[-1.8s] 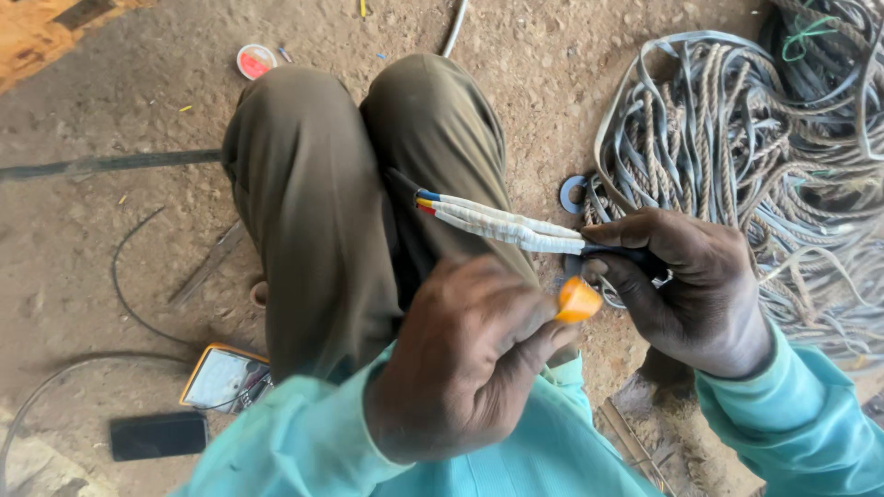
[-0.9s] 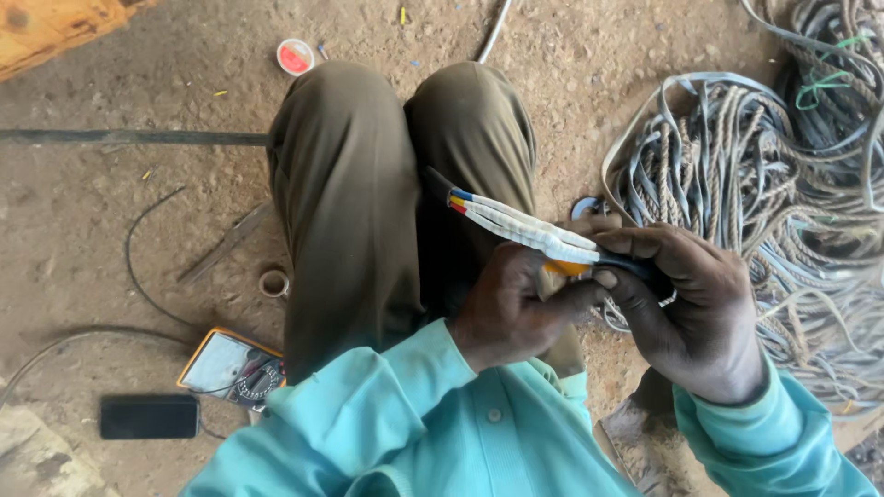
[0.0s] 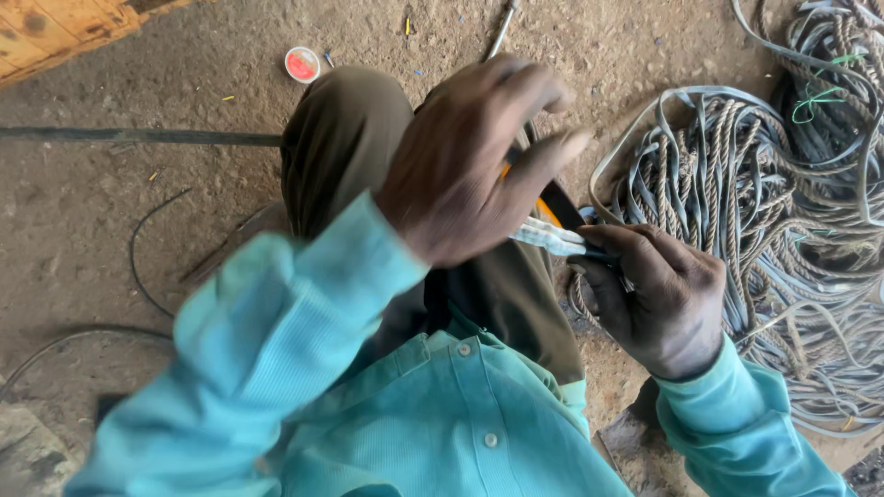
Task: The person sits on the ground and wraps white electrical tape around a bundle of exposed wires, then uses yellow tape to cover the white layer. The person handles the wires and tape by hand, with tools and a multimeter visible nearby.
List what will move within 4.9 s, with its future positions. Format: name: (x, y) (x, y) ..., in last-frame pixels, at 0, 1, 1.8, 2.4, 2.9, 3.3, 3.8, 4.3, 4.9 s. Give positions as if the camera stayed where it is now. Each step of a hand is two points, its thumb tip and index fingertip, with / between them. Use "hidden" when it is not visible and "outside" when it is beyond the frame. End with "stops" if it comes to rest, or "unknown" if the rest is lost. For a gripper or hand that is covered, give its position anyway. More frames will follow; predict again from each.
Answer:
black cable with white-taped wire splice: (546, 237) (523, 210) (514, 225) (541, 240) (558, 239) (533, 221) (533, 212) (523, 236) (539, 219)
tape strip with orange-yellow backing: (547, 208) (549, 290) (537, 168) (540, 206) (554, 298) (552, 283) (552, 277) (591, 181) (545, 247)
left hand: (588, 149)/(552, 132) (553, 300)/(558, 299) (540, 140)/(519, 119) (526, 249)/(508, 226) (553, 242)/(544, 209) (576, 295)/(557, 233) (559, 290)/(564, 288) (582, 178)/(558, 192) (573, 267)/(565, 214)
right hand: (581, 259)/(592, 229) (595, 239)/(598, 213) (550, 263)/(563, 228) (569, 261)/(558, 227) (577, 256)/(571, 228) (592, 253)/(589, 216) (605, 243)/(604, 212) (562, 264)/(582, 221) (587, 248)/(593, 216)

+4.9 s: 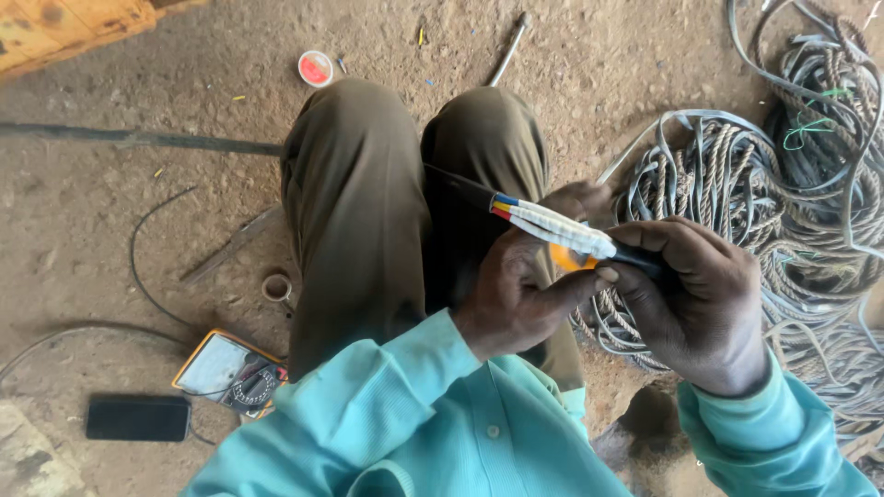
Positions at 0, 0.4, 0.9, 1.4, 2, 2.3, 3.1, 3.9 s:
black cable with white-taped wire splice: (564, 231) (568, 209) (552, 243) (590, 211) (589, 239) (600, 233) (585, 222) (587, 229)
tape strip with orange-yellow backing: (569, 258) (576, 268) (612, 192) (545, 162) (582, 257) (569, 296) (598, 304) (613, 206)
left hand: (597, 279)/(591, 227) (577, 284)/(589, 274) (609, 187)/(587, 205) (567, 227)/(558, 163) (546, 226)/(530, 215) (565, 242)/(555, 220) (595, 316)/(603, 315) (590, 224)/(562, 228)
right hand: (611, 261)/(619, 231) (627, 242)/(633, 215) (583, 267)/(609, 228) (628, 233)/(641, 211) (630, 275)/(634, 240) (629, 263)/(634, 230) (639, 250)/(645, 223) (614, 255)/(626, 225)

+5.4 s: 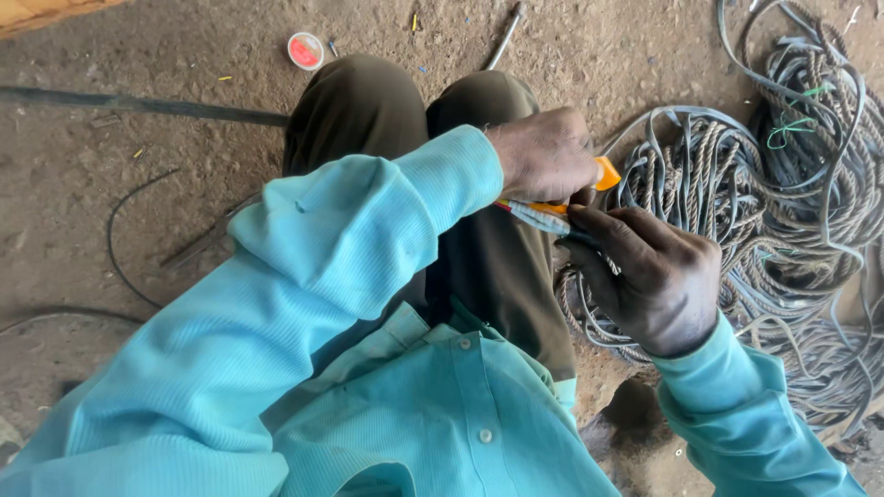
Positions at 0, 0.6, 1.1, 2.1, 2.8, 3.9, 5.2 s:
black cable with white-taped wire splice: (544, 221) (542, 223) (571, 206) (565, 226) (569, 227) (583, 209) (564, 229)
tape strip with orange-yellow backing: (605, 174) (604, 174) (572, 225) (613, 153) hidden (567, 287) (531, 157)
left hand: (588, 175)/(572, 194) (588, 175)/(567, 190) (565, 258)/(550, 227) (611, 165)/(588, 194) (603, 134)/(562, 131) (571, 285)/(563, 293) (584, 146)/(560, 141)
right hand: (570, 244)/(576, 206) (567, 243)/(580, 210) (599, 226)/(610, 207) (595, 249)/(599, 223) (579, 240)/(587, 220) (624, 235)/(629, 208) (574, 241)/(583, 216)

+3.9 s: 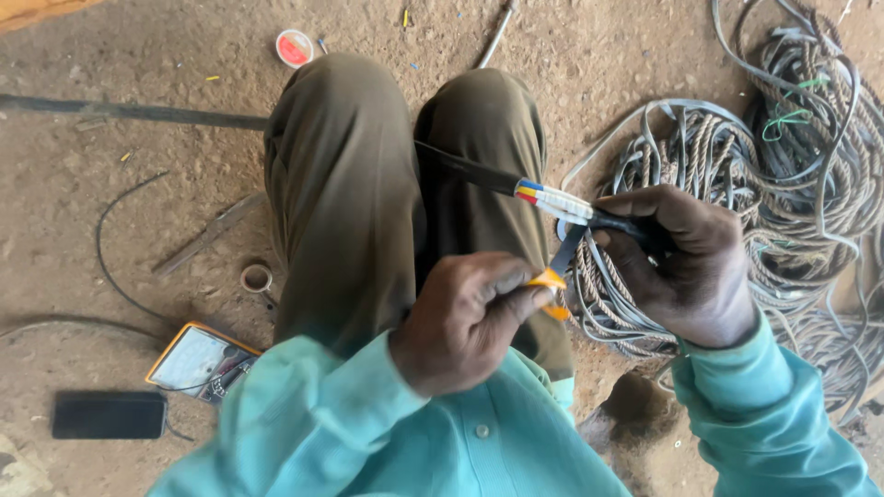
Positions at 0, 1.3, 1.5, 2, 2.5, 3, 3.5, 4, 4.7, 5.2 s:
black cable with white-taped wire splice: (566, 206) (547, 225) (560, 207) (568, 227) (565, 207) (557, 206) (564, 203) (571, 231) (541, 220) (567, 204)
tape strip with orange-yellow backing: (550, 283) (511, 153) (500, 142) (536, 183) (510, 174) (552, 174) (573, 261) (583, 193) (545, 191) (505, 135)
left hand: (553, 281)/(546, 290) (563, 141)/(540, 136) (527, 236)/(513, 210) (553, 231)/(548, 203) (554, 262)/(542, 221) (590, 236)/(585, 215) (558, 246)/(564, 253) (594, 143)/(567, 152) (569, 120)/(562, 109) (565, 253)/(540, 195)
right hand: (606, 231)/(611, 204) (557, 238)/(566, 212) (577, 224)/(590, 203) (591, 233)/(601, 213) (590, 221)/(602, 202) (591, 229)/(594, 204) (600, 218)/(603, 192) (577, 242)/(587, 219) (559, 236)/(569, 212) (584, 222)/(596, 199)

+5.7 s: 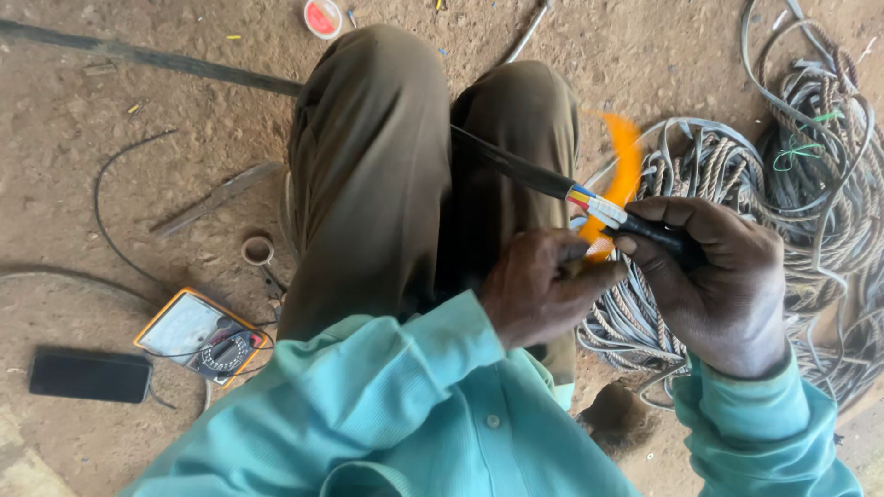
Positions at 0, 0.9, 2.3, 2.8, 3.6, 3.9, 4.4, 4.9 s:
black cable with white-taped wire splice: (609, 213) (608, 213) (604, 214) (565, 253) (570, 245) (595, 260) (576, 253) (588, 224)
tape strip with orange-yellow backing: (622, 179) (541, 175) (522, 194) (563, 211) (493, 42) outside stops
left hand: (616, 270)/(609, 270) (617, 263)/(613, 265) (586, 262)/(580, 282) (608, 133)/(593, 137) unknown
right hand: (628, 238)/(645, 212) (626, 242)/(642, 216) (628, 239)/(636, 214) (588, 263)/(609, 235) (584, 266)/(602, 239) (584, 266)/(600, 240) (584, 265)/(608, 239) (595, 252)/(604, 227)

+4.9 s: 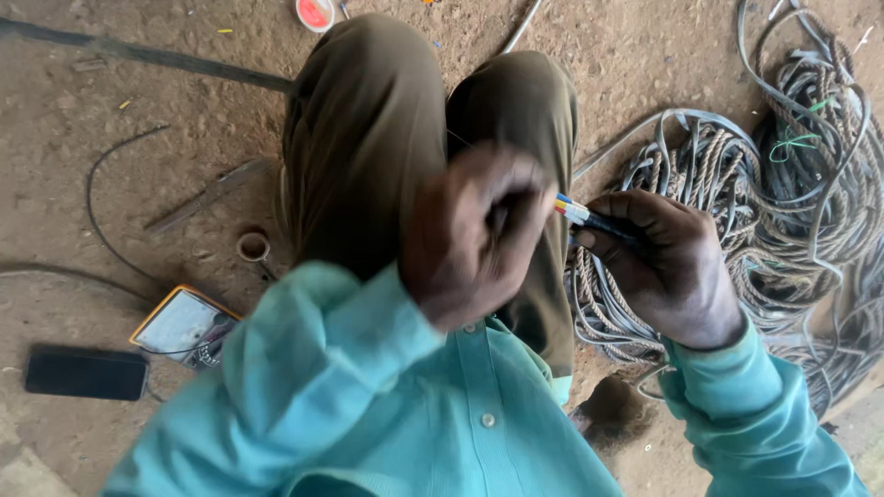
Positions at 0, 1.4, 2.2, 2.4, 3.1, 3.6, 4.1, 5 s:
black cable with white-taped wire splice: (580, 214) (586, 213) (573, 216) (560, 229) (545, 215) (574, 209) (637, 149) (602, 36)
left hand: (557, 187)/(549, 189) (591, 230)/(600, 209) (610, 172)/(590, 177) (602, 166)/(594, 158) (576, 184)/(546, 187) (597, 162)/(558, 168) (657, 79)/(596, 97) (581, 13)/(538, 23)
right hand: (588, 242)/(596, 217) (589, 229)/(603, 211) (588, 234)/(580, 222) (584, 220)/(558, 233) (549, 242)/(550, 226) (595, 253)/(602, 230) (687, 204)/(699, 203) (633, 79)/(632, 69)

